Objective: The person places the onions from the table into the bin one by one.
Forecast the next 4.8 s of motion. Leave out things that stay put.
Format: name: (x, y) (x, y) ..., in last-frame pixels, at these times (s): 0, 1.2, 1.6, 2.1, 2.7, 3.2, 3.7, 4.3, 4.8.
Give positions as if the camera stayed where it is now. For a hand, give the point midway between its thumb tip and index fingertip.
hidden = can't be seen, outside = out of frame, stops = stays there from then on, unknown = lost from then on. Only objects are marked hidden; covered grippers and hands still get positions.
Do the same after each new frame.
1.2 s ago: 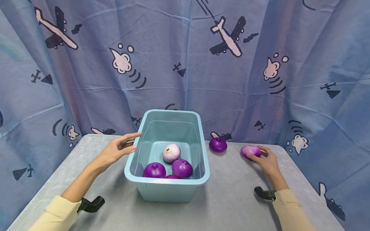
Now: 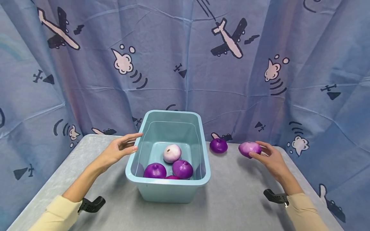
purple onion with a pale pink end: (250, 150) (235, 141) (227, 137) (208, 134) (172, 160) stops
right hand: (259, 147) (243, 139) (236, 136) (219, 134) (210, 136) (223, 140) (236, 144) (237, 145) (232, 143)

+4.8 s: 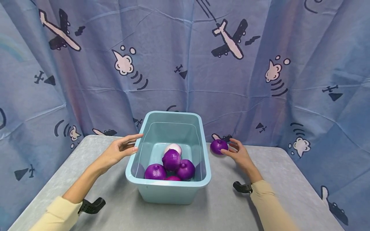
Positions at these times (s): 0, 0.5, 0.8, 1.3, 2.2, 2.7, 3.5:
dark purple onion: (219, 147) (220, 147) (221, 147) (222, 147) (229, 150) (225, 146) (209, 139)
right hand: (233, 144) (227, 144) (227, 145) (229, 145) (239, 147) (238, 143) (222, 135)

